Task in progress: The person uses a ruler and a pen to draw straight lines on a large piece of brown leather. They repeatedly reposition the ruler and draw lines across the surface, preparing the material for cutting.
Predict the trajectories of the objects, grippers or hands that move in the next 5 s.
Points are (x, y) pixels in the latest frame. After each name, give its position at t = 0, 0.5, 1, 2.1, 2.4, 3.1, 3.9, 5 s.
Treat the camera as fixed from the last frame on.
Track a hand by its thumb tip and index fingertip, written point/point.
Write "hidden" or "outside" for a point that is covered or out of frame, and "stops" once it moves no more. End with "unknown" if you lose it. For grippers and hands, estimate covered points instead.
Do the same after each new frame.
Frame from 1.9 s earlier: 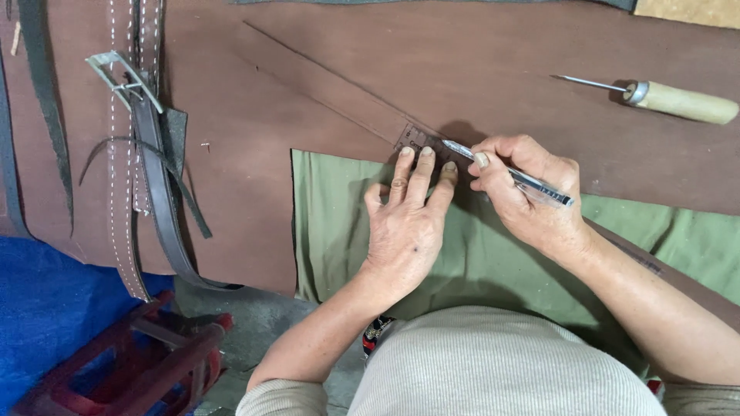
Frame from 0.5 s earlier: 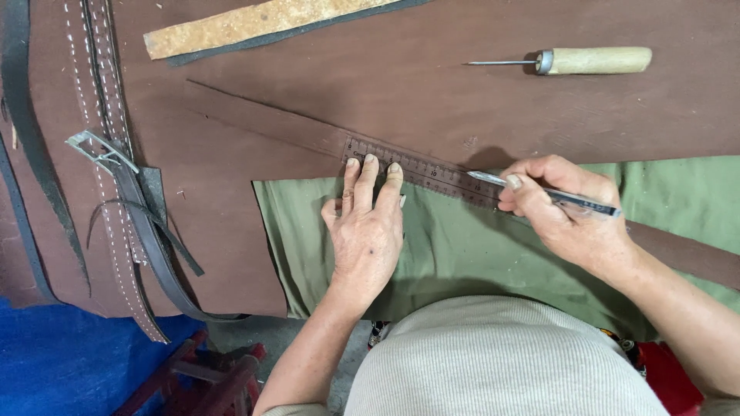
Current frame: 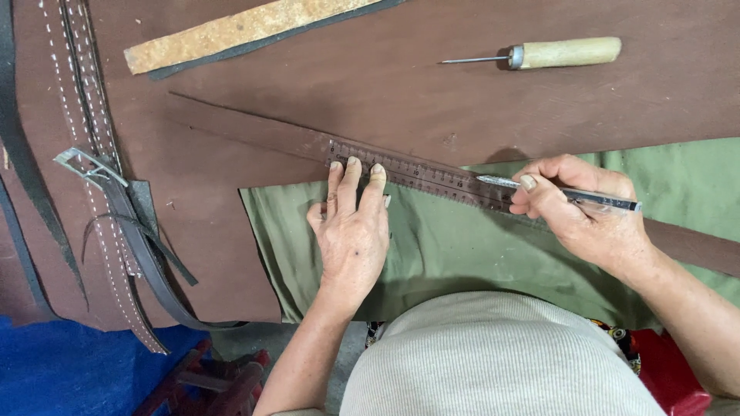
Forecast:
clear plastic ruler: (446, 183) (451, 183) (455, 186) (465, 189) (473, 191) (530, 213) (509, 239) (651, 244)
clear and black pen: (561, 193) (594, 204) (642, 216) (716, 280) (586, 247) (592, 235) (609, 255) outside
left hand: (381, 201)/(380, 172) (380, 202)/(380, 172) (381, 201)/(379, 173) (384, 195)/(380, 172) (399, 196)/(400, 163) (395, 205)/(404, 167) (406, 249)/(407, 215) (581, 235)/(573, 221)
right hand: (530, 179)/(518, 188) (565, 189)/(548, 196) (607, 203)/(592, 203) (681, 227)/(676, 223) (590, 258)/(601, 206) (582, 251)/(600, 213) (609, 266)/(617, 221) outside

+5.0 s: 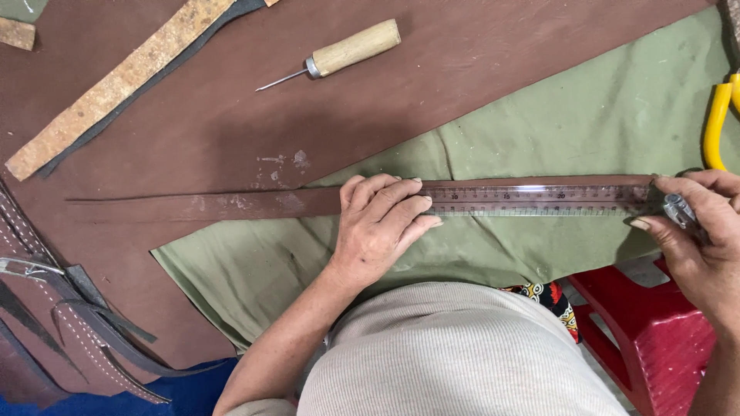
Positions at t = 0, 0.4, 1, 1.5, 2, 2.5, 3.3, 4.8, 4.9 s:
clear plastic ruler: (523, 200) (519, 198) (528, 195) (529, 193) (529, 193) (526, 194) (525, 193) (500, 195) (512, 194)
clear and black pen: (682, 214) (675, 213) (663, 210) (665, 208) (666, 206) (662, 205) (663, 205) (664, 204) (689, 210)
left hand: (440, 214)/(423, 204) (440, 212)/(426, 202) (443, 212)/(432, 200) (443, 213)/(432, 199) (442, 213)/(432, 201) (442, 213)/(432, 201) (441, 216)/(427, 206) (456, 240)/(502, 202) (468, 242)/(501, 201)
right hand: (643, 218)/(664, 179) (645, 220)/(661, 180) (648, 217)/(662, 179) (646, 216)/(661, 177) (645, 214)/(661, 175) (649, 210)/(660, 175) (646, 207)/(662, 171) (635, 216)/(660, 171) (643, 215)/(697, 162)

